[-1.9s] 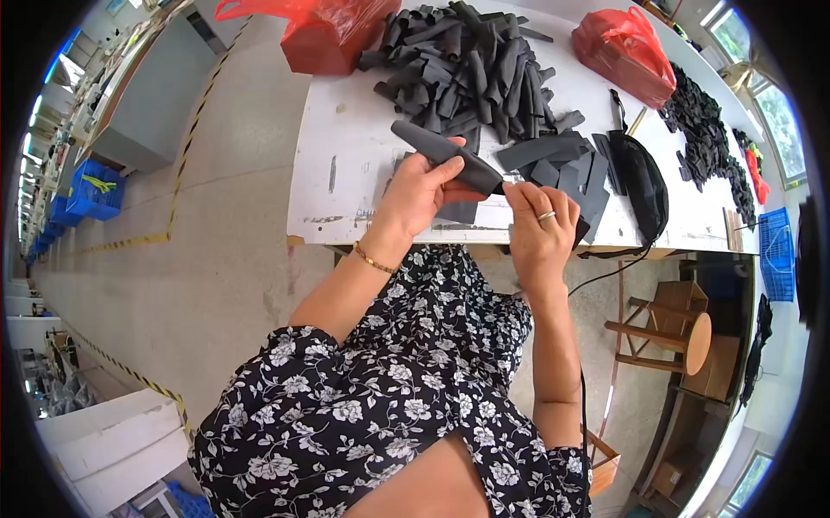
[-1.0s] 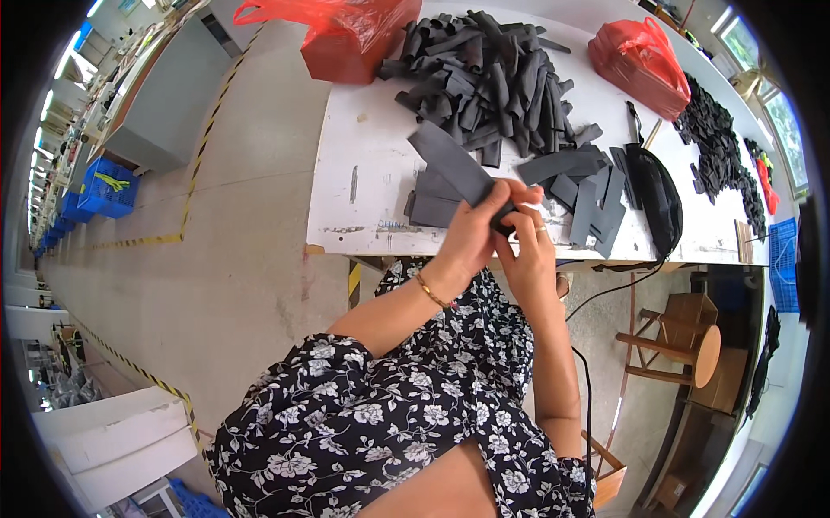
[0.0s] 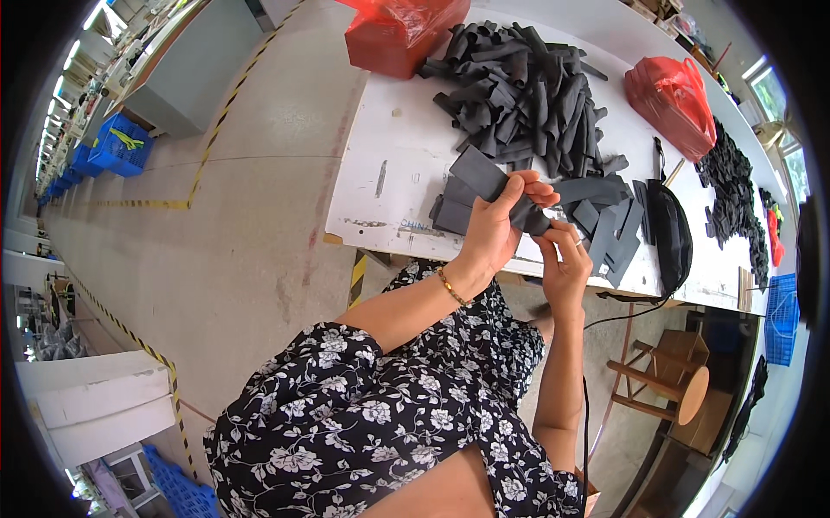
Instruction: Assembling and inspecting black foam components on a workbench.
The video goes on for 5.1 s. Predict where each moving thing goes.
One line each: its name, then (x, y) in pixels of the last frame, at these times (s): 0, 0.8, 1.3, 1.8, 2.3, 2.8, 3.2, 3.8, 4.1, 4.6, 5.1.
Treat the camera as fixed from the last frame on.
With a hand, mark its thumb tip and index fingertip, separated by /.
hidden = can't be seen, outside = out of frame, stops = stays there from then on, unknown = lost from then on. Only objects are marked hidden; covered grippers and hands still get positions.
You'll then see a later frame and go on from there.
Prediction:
dark gray fabric sleeve: hidden hidden hidden hidden hidden hidden hidden hidden (490, 97) (486, 114) (492, 158)
flat black insert strip: (602, 240) (602, 240) (602, 240) (602, 240) (602, 240) (602, 240) (602, 240) (602, 240) (619, 221) (622, 231) (561, 247)
left hand: (516, 176)/(534, 178) (482, 163)/(497, 148) (465, 155)/(467, 153) (462, 153)/(472, 151) (470, 172)/(472, 177) (449, 154)/(456, 163) (479, 128)/(472, 131) (518, 90)/(513, 85) (495, 114)/(486, 100) (477, 122)/(485, 128) (496, 163)/(502, 159)
right hand: (540, 238)/(546, 233) (548, 221)/(554, 221) (519, 231)/(530, 217) (527, 229)/(536, 206) (537, 239)/(548, 212) (542, 196)/(539, 194) (593, 222)/(597, 220) (613, 239)/(614, 242) (591, 234)/(598, 236) (625, 236)/(629, 228) (532, 249)/(550, 244)

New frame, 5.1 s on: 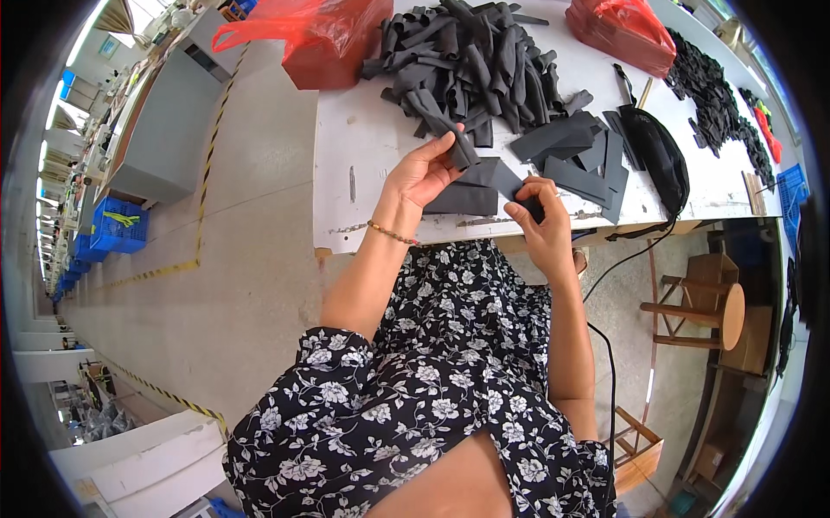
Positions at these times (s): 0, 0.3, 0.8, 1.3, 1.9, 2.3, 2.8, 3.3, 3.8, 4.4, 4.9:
dark gray fabric sleeve: (444, 132) (440, 142) (449, 146) (462, 152) (448, 166) (454, 169) (436, 169) (448, 169) (448, 170) (429, 166) (446, 188)
flat black insert strip: (519, 192) (525, 211) (531, 211) (542, 210) (507, 228) (494, 219) (484, 213) hidden hidden hidden hidden
left hand: (447, 135)/(455, 131) (449, 140)/(451, 140) (459, 141)/(460, 145) (477, 151)/(476, 152) (497, 172)/(513, 174) (487, 170)/(506, 171) (465, 166)/(486, 168) (444, 143)/(467, 139) (457, 155)/(482, 153) (425, 145)/(450, 137) (395, 155)/(403, 145)
right hand: (506, 207)/(524, 197) (512, 221)/(525, 189) (507, 209)/(510, 189) (521, 206)/(523, 186) (507, 229)/(517, 207) (498, 229)/(508, 211) (493, 218)/(499, 212) (500, 216)/(504, 209) (505, 209)/(510, 204) (495, 196)/(502, 197) (490, 206)/(499, 201)

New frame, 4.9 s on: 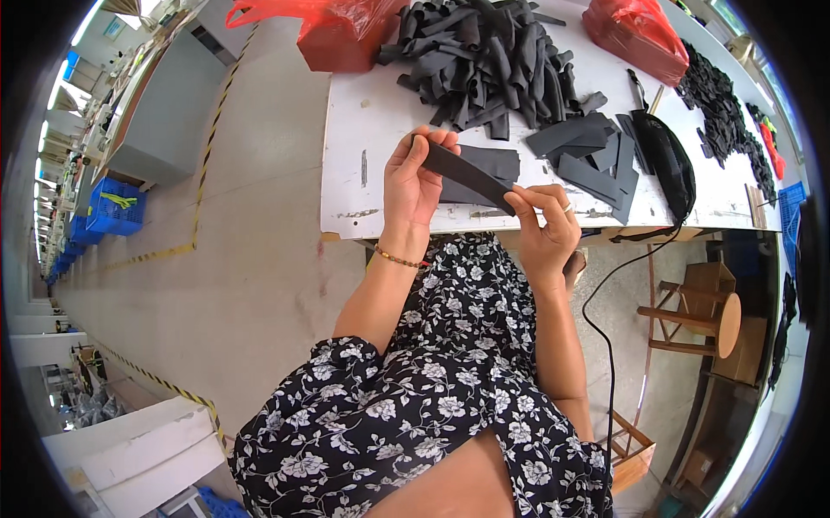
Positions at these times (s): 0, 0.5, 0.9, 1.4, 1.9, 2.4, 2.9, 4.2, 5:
dark gray fabric sleeve: (467, 175) (472, 184) (477, 192) stops
dark gray fabric sleeve: hidden hidden hidden (468, 107) (455, 129) (456, 137) (469, 149) (458, 163) (453, 161)
flat black insert strip: (590, 180) (590, 180) (590, 180) (585, 178) (584, 168) (518, 186) (541, 189) hidden hidden
left hand: (416, 138)/(424, 129) (435, 161)/(432, 157) (446, 113)/(440, 113) (459, 107)/(462, 112) (459, 129)/(460, 127) (462, 134)/(466, 135) (484, 152)/(485, 145) (470, 139)/(493, 136) (470, 143)/(496, 140)
right hand: (509, 196)/(519, 191) (514, 173)/(517, 177) (577, 179)/(579, 178) (579, 194)/(579, 186) (589, 164)/(600, 149) (518, 204)/(526, 175) (525, 192)/(527, 172) (513, 208)/(520, 202) (503, 185)/(510, 186)

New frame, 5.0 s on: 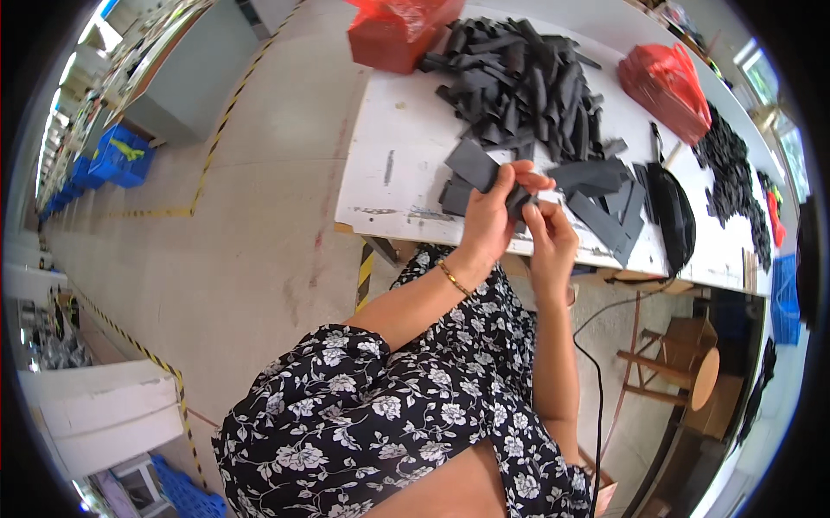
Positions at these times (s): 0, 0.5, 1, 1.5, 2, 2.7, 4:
dark gray fabric sleeve: (490, 179) (515, 193) (489, 206) (494, 211) stops
dark gray fabric sleeve: hidden hidden hidden hidden (492, 132) (454, 148) (478, 161)
flat black insert strip: (598, 223) (598, 223) (598, 223) (591, 214) (589, 221) (553, 218) (551, 227)
left hand: (505, 165)/(528, 168) (471, 158)/(483, 154) (435, 146)/(437, 144) (507, 88)/(490, 83) (480, 132)/(482, 132) (485, 162)/(483, 138) (479, 153)/(489, 157)
right hand: (525, 211)/(530, 213) (542, 221)/(551, 220) (515, 212)/(521, 209) (590, 231)/(602, 213) (588, 239)/(587, 234) (534, 230)/(553, 206) (535, 238)/(550, 217)

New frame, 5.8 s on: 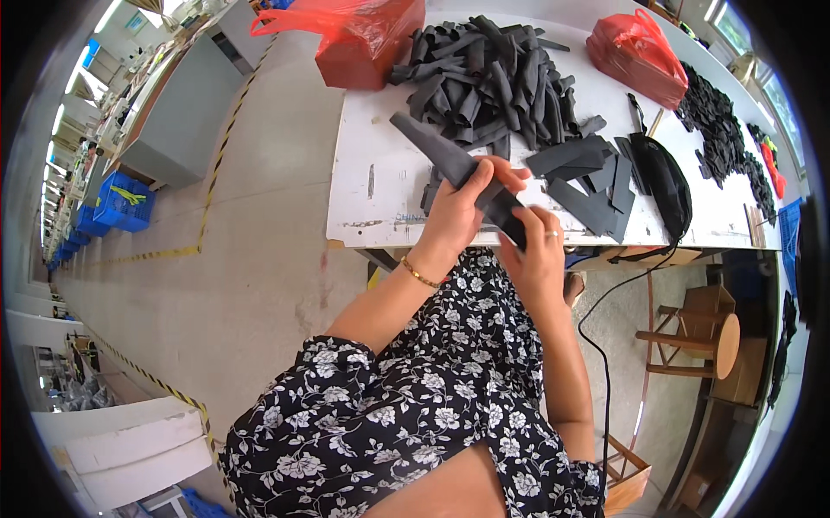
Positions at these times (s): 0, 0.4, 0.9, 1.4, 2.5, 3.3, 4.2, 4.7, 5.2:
dark gray fabric sleeve: (444, 155) (446, 174) (427, 184) (420, 184) (462, 191) (464, 192) (478, 165) (488, 174) (488, 174)
dark gray fabric sleeve: hidden hidden hidden hidden hidden hidden (432, 99) (405, 101) (395, 131)
flat black insert strip: (581, 206) (581, 206) (581, 206) (581, 206) (581, 206) (581, 206) (581, 206) (572, 196) (572, 170)
left hand: (489, 168)/(509, 175) (487, 176)/(506, 178) (470, 170)/(495, 171) (473, 171)/(496, 173) (423, 166)/(432, 160) (421, 164)/(426, 164) (397, 120)/(395, 117) (396, 106)/(391, 104) (384, 124)/(408, 130)
right hand: (503, 234)/(519, 204) (499, 231)/(509, 213) (504, 222)/(510, 219) (503, 220)/(510, 214) (512, 212)/(517, 210) (499, 217)/(509, 198) (526, 179)/(523, 183) (576, 221)/(577, 209) (565, 185)/(583, 177)

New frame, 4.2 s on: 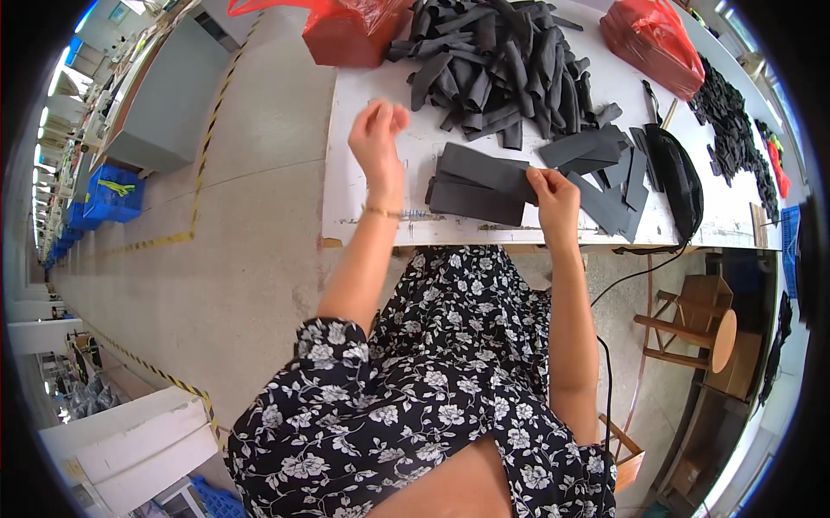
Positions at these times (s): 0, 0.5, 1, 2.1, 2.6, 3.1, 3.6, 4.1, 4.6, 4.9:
dark gray fabric sleeve: (427, 80) (396, 82) (386, 116) (439, 154) (447, 156) (445, 156) (455, 171) (466, 176) (462, 176) (435, 159)
flat black insert strip: (598, 203) (581, 190) (589, 172) (533, 234) (552, 231) (512, 234) (506, 231) hidden hidden hidden
left hand: (388, 105)/(385, 101) (386, 87)/(380, 85) (374, 109)/(401, 115) (445, 141)/(451, 145) (458, 149)/(465, 145) (492, 172)/(513, 172) (494, 175)/(514, 176) (479, 164)/(505, 166) (477, 164)/(504, 167) (439, 141)/(467, 136)
right hand: (533, 170)/(528, 173) (582, 212)/(584, 199) (576, 180)/(594, 171) (509, 224)/(505, 200) (516, 213)/(517, 184) (502, 231)/(514, 206) (502, 231)/(513, 210) (516, 219)/(517, 214) (511, 217)/(516, 209) (544, 200)/(541, 198)

